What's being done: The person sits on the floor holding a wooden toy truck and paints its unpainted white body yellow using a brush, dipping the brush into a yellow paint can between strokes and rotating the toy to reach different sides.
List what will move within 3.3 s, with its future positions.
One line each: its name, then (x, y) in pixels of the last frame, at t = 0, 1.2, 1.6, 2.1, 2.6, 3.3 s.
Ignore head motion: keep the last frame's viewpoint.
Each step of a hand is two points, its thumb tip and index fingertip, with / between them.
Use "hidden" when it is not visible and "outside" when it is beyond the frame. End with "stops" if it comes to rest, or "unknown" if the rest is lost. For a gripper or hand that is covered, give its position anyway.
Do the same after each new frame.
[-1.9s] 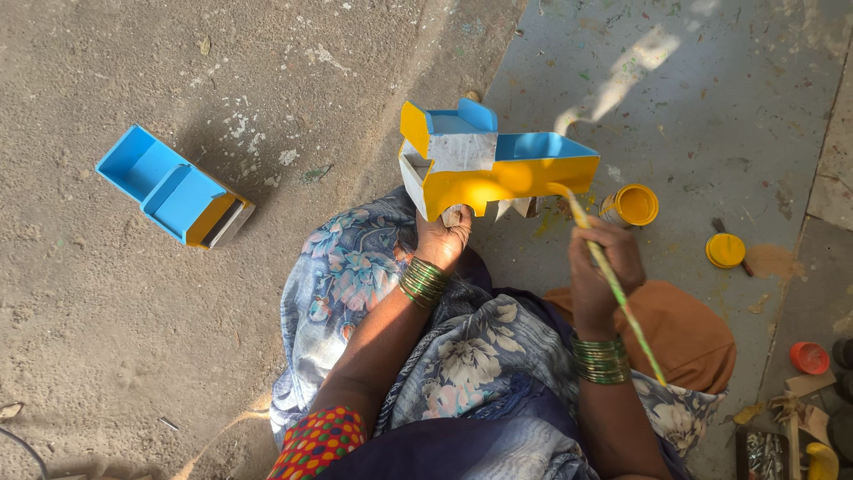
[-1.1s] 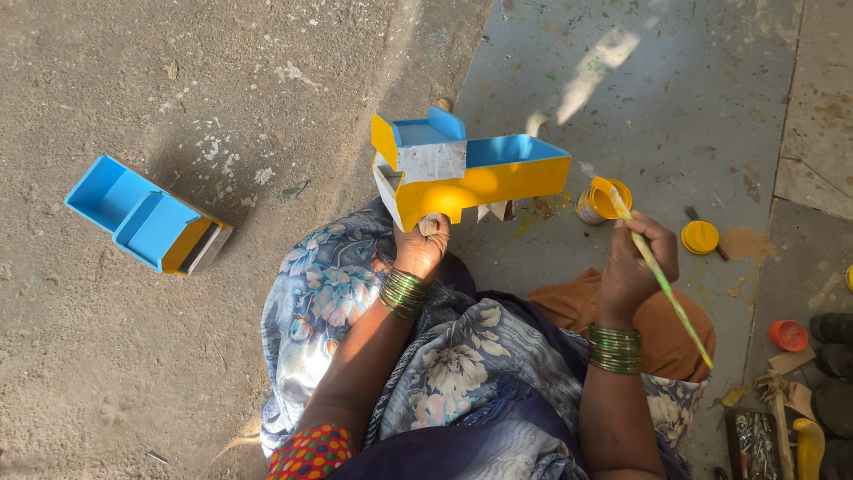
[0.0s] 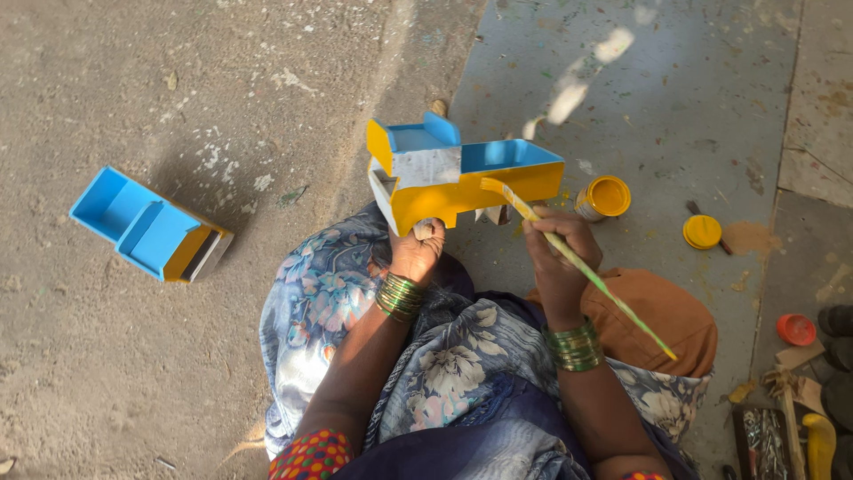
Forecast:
long green-yellow paintbrush: (582, 265) (663, 241) (667, 243) (640, 259) (694, 245) (634, 237)
right hand: (528, 227)/(540, 229) (609, 201)/(619, 201) (612, 202)/(622, 203) (579, 225)/(590, 223) (669, 206)/(674, 209) (631, 213)/(610, 220)

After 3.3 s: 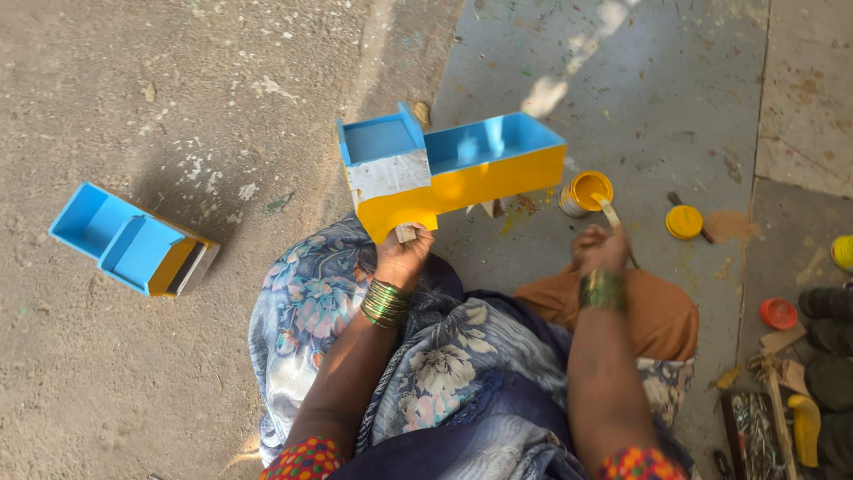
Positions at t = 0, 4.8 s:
partly painted wooden toy truck: (448, 168) (499, 184)
right hand: (615, 206)/(595, 213) (508, 216)/(505, 193)

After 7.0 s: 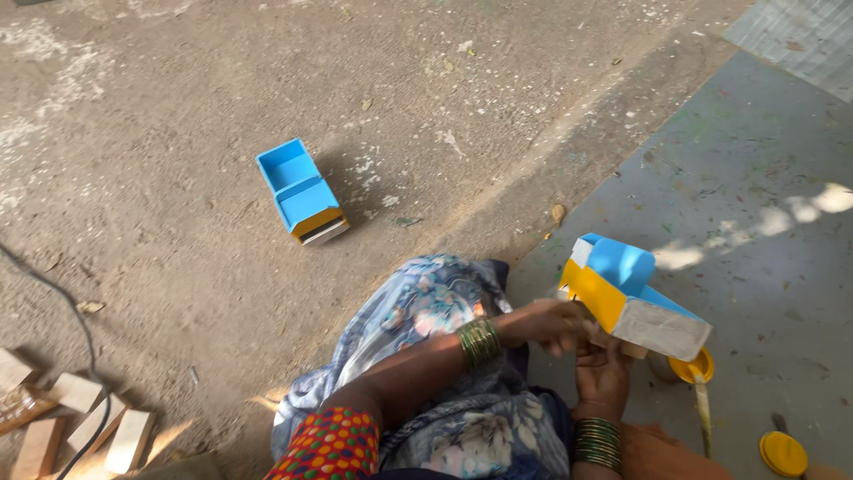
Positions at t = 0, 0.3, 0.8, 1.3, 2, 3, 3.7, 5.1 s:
partly painted wooden toy truck: (630, 297) (627, 298) (601, 303) (598, 307) (592, 300) (581, 288) (574, 291) (583, 299)
long green-yellow paintbrush: (702, 412) (702, 412) (702, 412) (702, 412) (702, 412) (702, 412) (725, 453) (819, 432)
left hand: (586, 333)/(586, 336) (571, 327)/(560, 328) (573, 342)/(573, 333) (565, 334)/(574, 327) (567, 319)/(571, 320) (552, 315)/(559, 313) (548, 315)/(554, 313) (563, 332)/(566, 324)
right hand: (617, 339)/(621, 321) (608, 338)/(622, 318) (574, 340)/(583, 322) (566, 346)/(563, 342) (637, 388)/(610, 371) (705, 438)/(664, 423) (742, 442)/(722, 432) (766, 416)/(772, 414)

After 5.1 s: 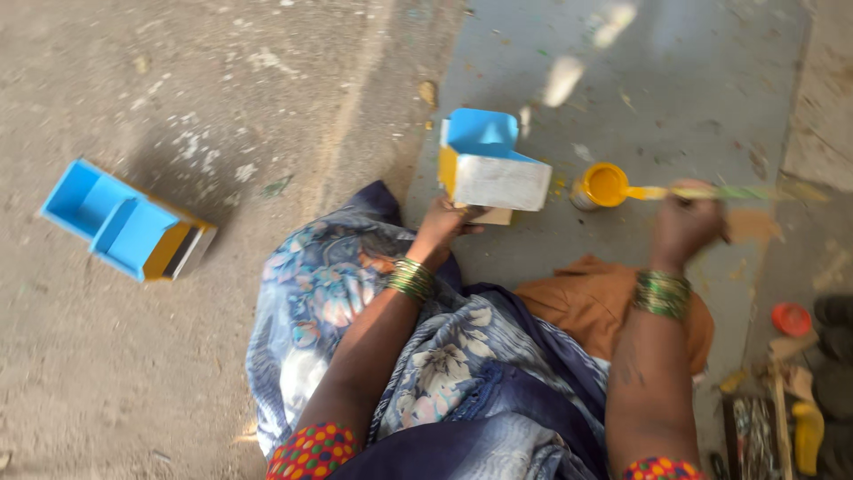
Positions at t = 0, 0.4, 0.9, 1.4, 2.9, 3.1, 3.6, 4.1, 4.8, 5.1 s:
partly painted wooden toy truck: (489, 164) (500, 163) stops
long green-yellow paintbrush: (722, 193) (706, 246) (545, 293) (565, 313) (543, 323) (525, 308) (547, 328) (549, 307) (559, 310) (559, 294)
left hand: (485, 206)/(485, 196) (498, 204)/(498, 189) (506, 204)/(504, 188) (506, 205)/(506, 190) (509, 207)/(508, 191) (507, 207)/(507, 191) (508, 207)/(507, 192) (509, 210)/(507, 194) (502, 203)/(506, 197) (500, 196)/(506, 187)
right hand: (677, 185)/(681, 182) (659, 215)/(679, 214) (525, 238)/(528, 240) (535, 250)/(543, 254) (527, 263)/(530, 267) (513, 248)/(514, 253) (527, 267)/(533, 273) (526, 236)/(532, 241) (529, 234)/(536, 240) (540, 238)/(546, 245)

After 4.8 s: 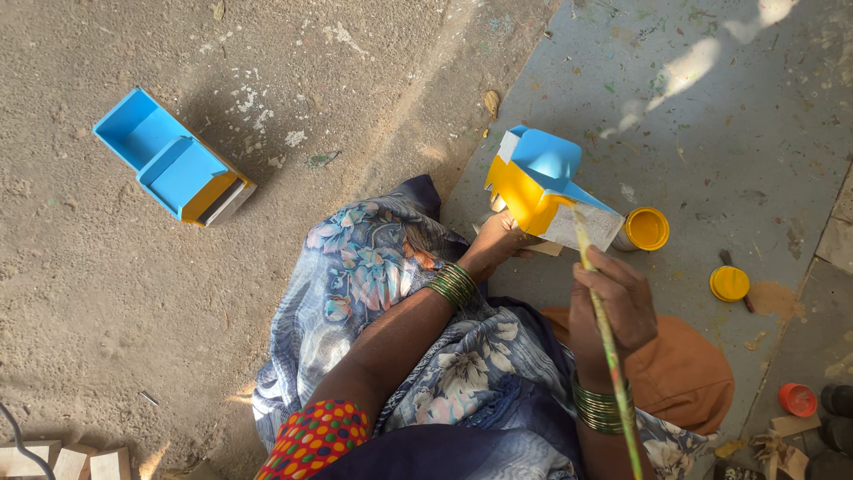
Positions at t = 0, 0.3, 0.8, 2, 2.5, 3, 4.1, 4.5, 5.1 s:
long green-yellow paintbrush: (609, 345) (607, 328) (619, 311) (591, 346) (649, 329) (647, 306) (581, 388) (649, 376) (706, 251)
left hand: (540, 227)/(542, 222) (539, 220)/(545, 212) (546, 220)/(551, 211) (534, 232)/(538, 223) (542, 225)/(540, 207) (546, 228)/(545, 204) (531, 235)/(535, 223) (533, 235)/(535, 218) (526, 237)/(528, 226)
right hand: (573, 264)/(581, 271) (579, 270)/(585, 278) (587, 273)/(599, 279) (560, 273)/(570, 280) (622, 279)/(633, 280) (617, 279)/(637, 284) (544, 305)/(555, 315) (591, 304)/(604, 310) (667, 241)/(677, 239)

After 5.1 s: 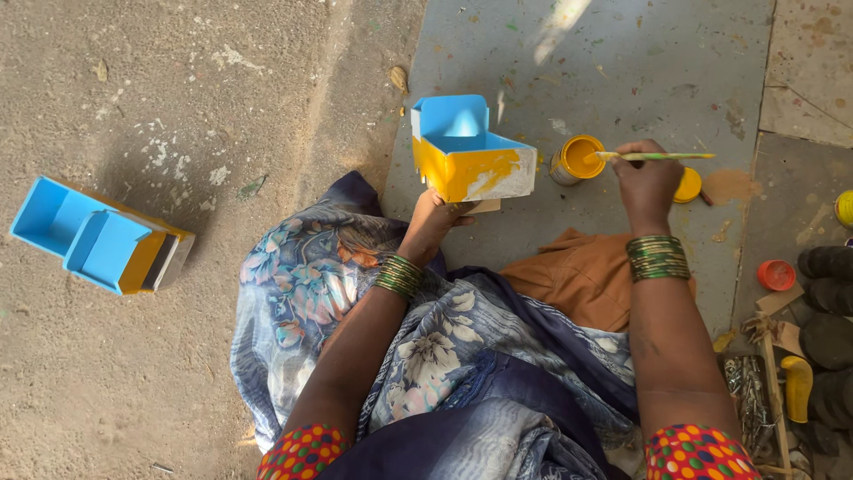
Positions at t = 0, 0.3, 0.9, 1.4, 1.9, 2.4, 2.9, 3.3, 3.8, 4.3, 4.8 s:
long green-yellow paintbrush: (652, 156) (627, 156) (714, 166) (580, 280) (568, 312) (595, 286) (535, 326) (610, 305) (602, 305) (586, 306) (586, 299)
right hand: (613, 157)/(621, 152) (599, 159)/(605, 156) (669, 157)/(675, 151) (541, 228)/(554, 230) (520, 260)/(529, 264) (554, 226)/(566, 233) (486, 265)/(495, 267) (555, 240)/(569, 246) (549, 247)/(561, 253) (536, 249)/(547, 253) (524, 240)/(538, 242)

